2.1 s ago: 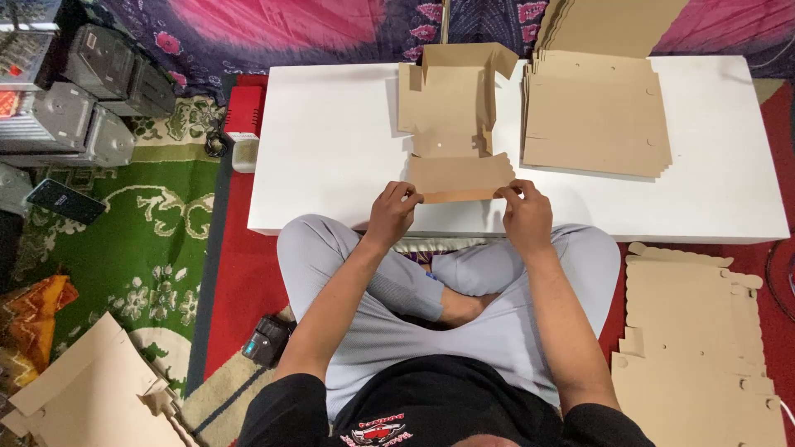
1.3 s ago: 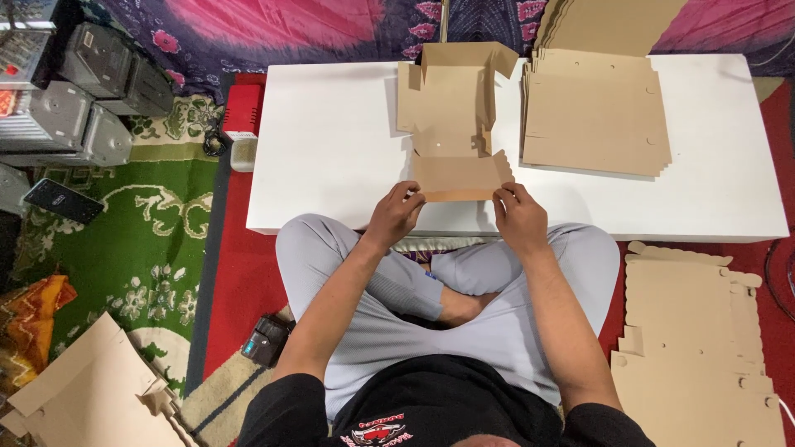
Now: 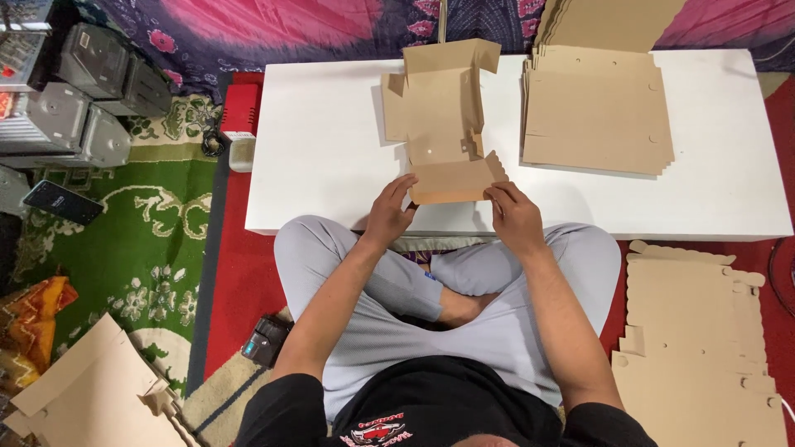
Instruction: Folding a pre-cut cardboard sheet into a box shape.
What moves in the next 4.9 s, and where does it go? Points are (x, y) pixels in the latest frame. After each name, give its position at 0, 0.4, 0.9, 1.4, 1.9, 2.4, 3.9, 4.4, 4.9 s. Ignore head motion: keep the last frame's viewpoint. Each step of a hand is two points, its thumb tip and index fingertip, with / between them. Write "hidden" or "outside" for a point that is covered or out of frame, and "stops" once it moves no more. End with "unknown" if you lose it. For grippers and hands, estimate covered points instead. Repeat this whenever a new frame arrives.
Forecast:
left hand: (415, 201)/(416, 178) (416, 202)/(415, 187) (413, 197)/(409, 186) (414, 196)/(406, 182) (419, 194)/(412, 181) (417, 195)/(418, 179) (413, 194)/(420, 180) (421, 195)/(414, 182) (405, 186)/(399, 168)
right hand: (494, 200)/(487, 194) (495, 197)/(494, 188) (505, 195)/(509, 180) (503, 195)/(509, 176) (504, 197)/(504, 177) (505, 198)/(500, 175) (505, 193)/(503, 176) stops

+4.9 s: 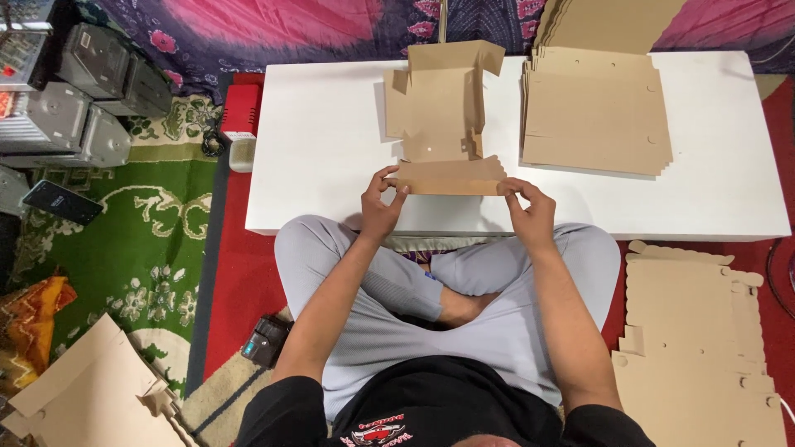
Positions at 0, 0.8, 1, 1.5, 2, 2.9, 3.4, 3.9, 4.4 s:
left hand: (406, 186)/(400, 168) (414, 193)/(416, 193) (415, 196)/(416, 197) (415, 196)/(417, 190) (428, 204)/(415, 186) (427, 200)/(422, 196) stops
right hand: (505, 192)/(504, 181) (515, 193)/(510, 186) (515, 196)/(507, 187) (514, 194)/(503, 191) (514, 194)/(503, 189) (511, 193)/(504, 183) (509, 192)/(504, 183) (496, 189)/(493, 183) (488, 202)/(493, 197)

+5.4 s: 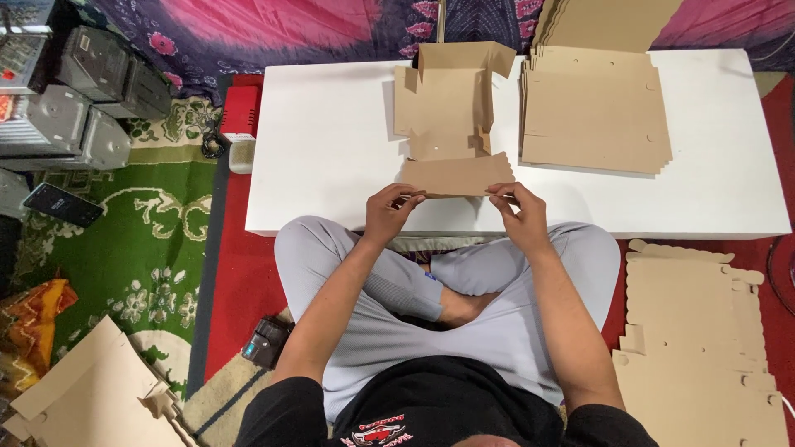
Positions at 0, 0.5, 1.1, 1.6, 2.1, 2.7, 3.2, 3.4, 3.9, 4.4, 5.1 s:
partly folded brown cardboard box blank: (450, 124) (451, 127) (457, 123) (462, 115) (462, 121) (457, 122) (451, 91) (450, 89) (442, 106) stops
left hand: (422, 195)/(419, 192) (422, 202)/(428, 192) (417, 210)/(433, 205) (415, 211)/(429, 205) (408, 226)/(426, 223) (407, 232)/(428, 234) (405, 205)/(424, 196) (401, 199)/(423, 183) (409, 194)/(417, 181) (414, 190)/(419, 177) (415, 188)/(420, 175)
right hand: (490, 197)/(496, 197) (494, 199)/(499, 202) (505, 197)/(501, 213) (499, 204)/(501, 218) (496, 223)/(498, 236) (502, 234)/(500, 249) (491, 205)/(489, 214) (483, 194)/(481, 193) (471, 195)/(466, 188) (463, 208)/(468, 182) (463, 215)/(466, 182)

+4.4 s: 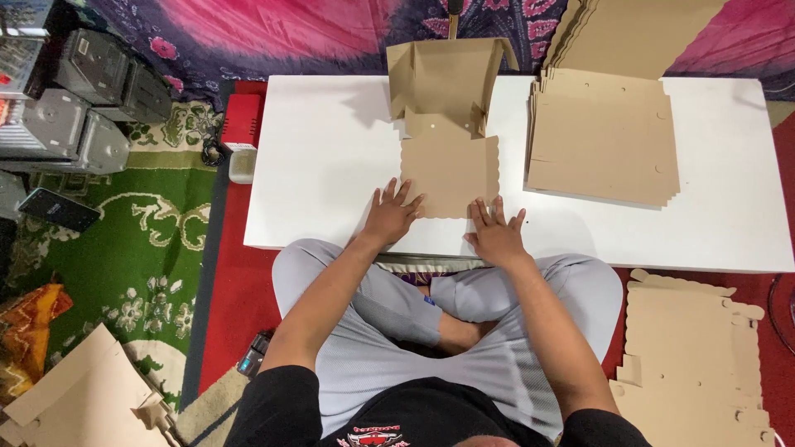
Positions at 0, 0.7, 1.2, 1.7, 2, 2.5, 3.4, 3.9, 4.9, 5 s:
left hand: (417, 212)/(422, 198) (418, 211)/(423, 197) (418, 212)/(423, 197) (420, 215)/(417, 205) (419, 220)/(416, 208) (415, 219)/(413, 213) (413, 223)/(411, 220) (414, 214)/(403, 201) (418, 217)/(419, 198) (420, 218)/(420, 198)
right hand: (466, 233)/(472, 205) (466, 241)/(470, 206) (464, 243)/(466, 209) (476, 226)/(473, 218) (481, 223)/(478, 216) (482, 225)/(478, 211) (481, 226)/(480, 213) (484, 220)/(489, 202) (489, 214)/(514, 187) (489, 213)/(511, 187)

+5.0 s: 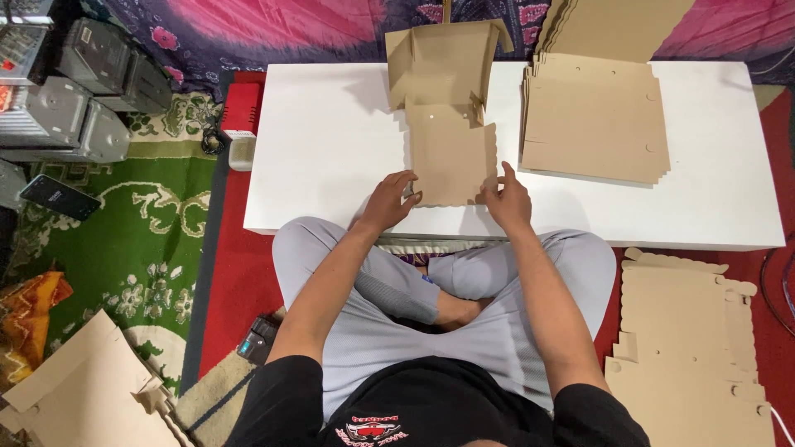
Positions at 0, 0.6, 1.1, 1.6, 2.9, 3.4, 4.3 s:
left hand: (416, 197)/(416, 178) (412, 200)/(419, 181) (413, 199)/(416, 178) (413, 199)/(415, 180) (419, 203)/(412, 196) stops
right hand: (484, 189)/(505, 164) (476, 199)/(474, 181) (473, 203)/(474, 182) (472, 204)/(473, 186) (463, 186)/(471, 168) (465, 181)/(472, 163) (473, 199)/(471, 182)

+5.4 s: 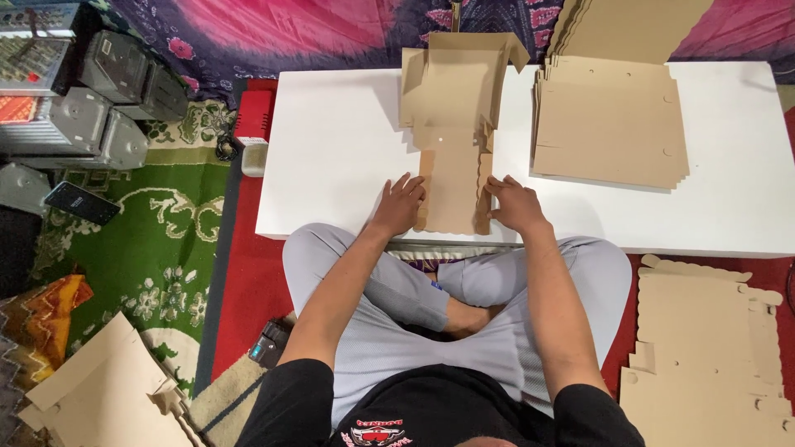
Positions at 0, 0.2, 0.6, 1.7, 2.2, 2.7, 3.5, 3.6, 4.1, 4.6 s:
left hand: (419, 202)/(420, 202) (419, 202)/(420, 201) (428, 207)/(432, 196) (442, 226)/(431, 185) (439, 233)/(434, 188) stops
right hand: (489, 215)/(487, 186) (488, 217)/(486, 187) (484, 219)/(485, 188) (443, 217)/(444, 207) (438, 223)/(444, 214) (449, 214)/(456, 210) (445, 226)/(451, 221) (445, 227)/(452, 221) (455, 206)/(457, 202) (445, 222)/(447, 222)

